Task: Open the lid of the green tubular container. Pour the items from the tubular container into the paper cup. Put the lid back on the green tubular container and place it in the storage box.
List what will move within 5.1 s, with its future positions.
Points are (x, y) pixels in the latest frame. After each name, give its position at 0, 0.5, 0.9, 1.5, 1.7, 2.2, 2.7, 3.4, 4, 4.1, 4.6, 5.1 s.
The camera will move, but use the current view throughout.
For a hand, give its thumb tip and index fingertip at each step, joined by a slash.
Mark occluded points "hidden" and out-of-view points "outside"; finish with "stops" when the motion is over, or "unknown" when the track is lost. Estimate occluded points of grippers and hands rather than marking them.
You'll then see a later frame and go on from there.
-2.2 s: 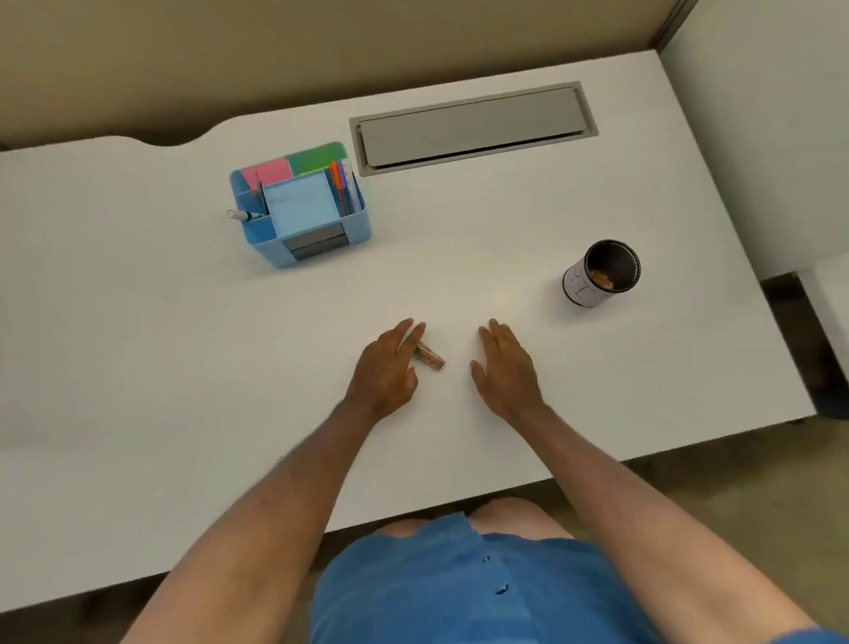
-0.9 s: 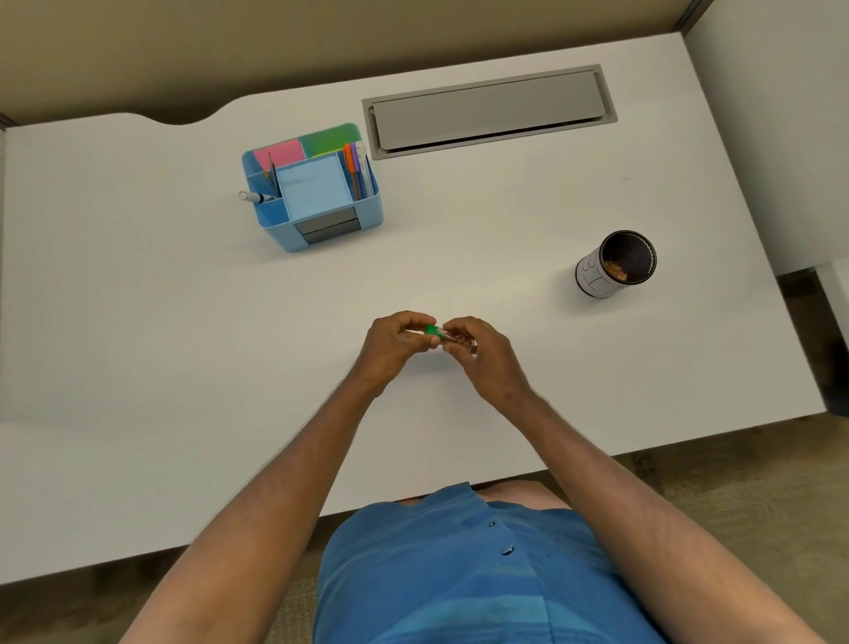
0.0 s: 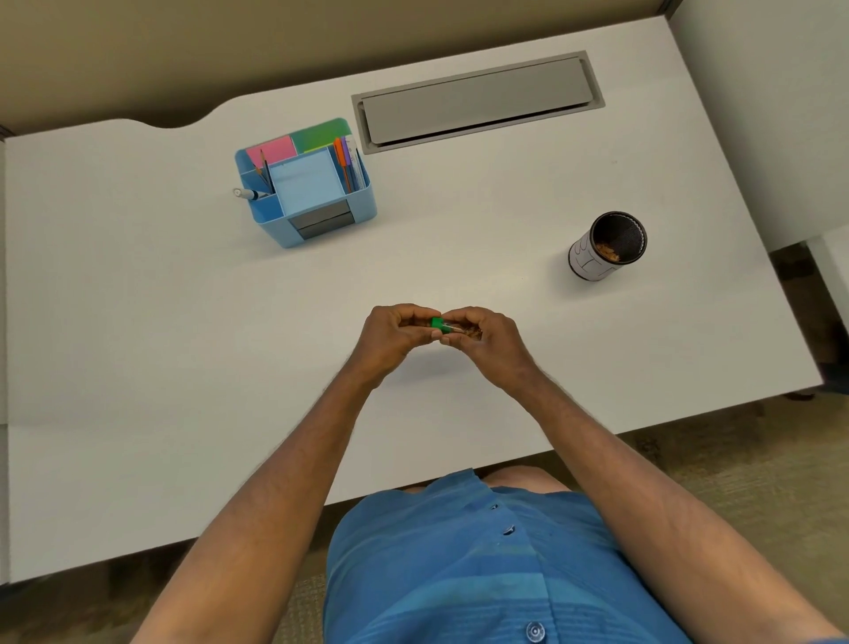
clear tubular container: (460, 331) (453, 331) (459, 327) (543, 292) (560, 288) (640, 261) (644, 252) (641, 248) (636, 259) (618, 265) (544, 291) (513, 306)
small green lid: (438, 324) (430, 324) (419, 316) (406, 318) (411, 317) (416, 315) (416, 315) (416, 315) (416, 315) (416, 315) (414, 316) (426, 314)
orange-brown shavings: (466, 332) (459, 332) (467, 329) (548, 296) (565, 292) (637, 265) (627, 254) (606, 250) stops
left hand: (437, 336)/(439, 318) (429, 335)/(431, 317) (420, 329)/(417, 311) (408, 330)/(404, 316) (412, 331)/(407, 314) (571, 281)/(550, 233) (629, 266)/(609, 214) (633, 264)/(612, 215) (526, 285)/(511, 255) (489, 296)/(476, 271) (414, 326)/(411, 304) (431, 325)/(422, 312)
right hand: (442, 338)/(443, 320) (437, 340)/(436, 320) (446, 334)/(448, 315) (531, 303)/(536, 285) (548, 299)/(553, 281) (629, 267)/(635, 243) (645, 257)/(646, 238) (646, 257)/(648, 237) (621, 267)/(626, 244) (601, 275)/(605, 253) (537, 302)/(538, 283) (509, 316)/(504, 296)

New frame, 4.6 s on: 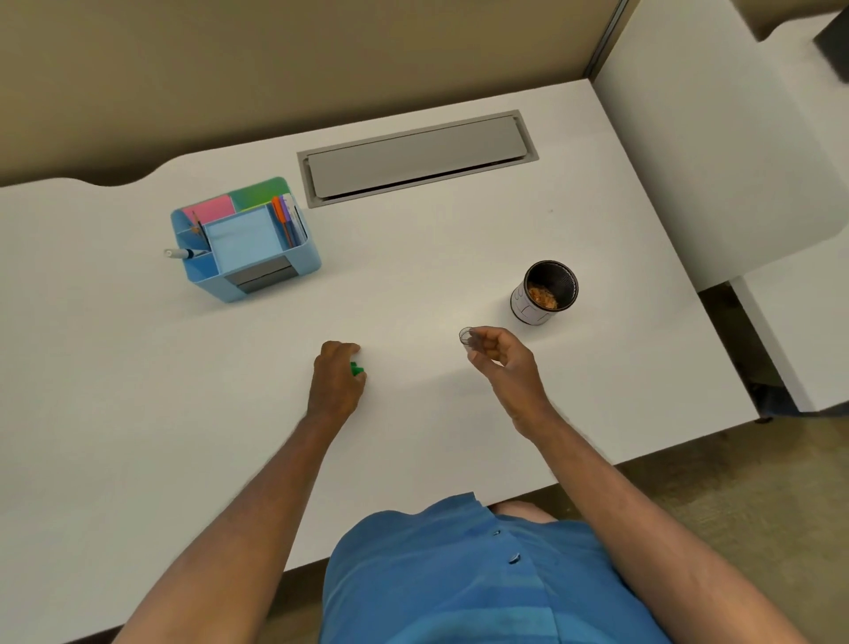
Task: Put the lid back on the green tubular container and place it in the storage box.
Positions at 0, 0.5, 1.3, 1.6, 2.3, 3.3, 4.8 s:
clear tubular container: (478, 343) (448, 358) (387, 380) (359, 391) (335, 397) (310, 375) (210, 264)
small green lid: (356, 369) (364, 368) (350, 380) (326, 390) (296, 401) (277, 377) (193, 259)
left hand: (357, 379)/(355, 355) (371, 377)/(363, 365) (356, 390)/(354, 372) (334, 401)/(334, 382) (307, 409)/(305, 391) (289, 385)/(288, 369) (189, 266)/(183, 262)
right hand: (470, 354)/(471, 335) (444, 369)/(439, 349) (379, 392)/(377, 371) (357, 401)/(352, 383) (326, 409)/(319, 390) (303, 382)/(300, 370) (200, 268)/(198, 255)

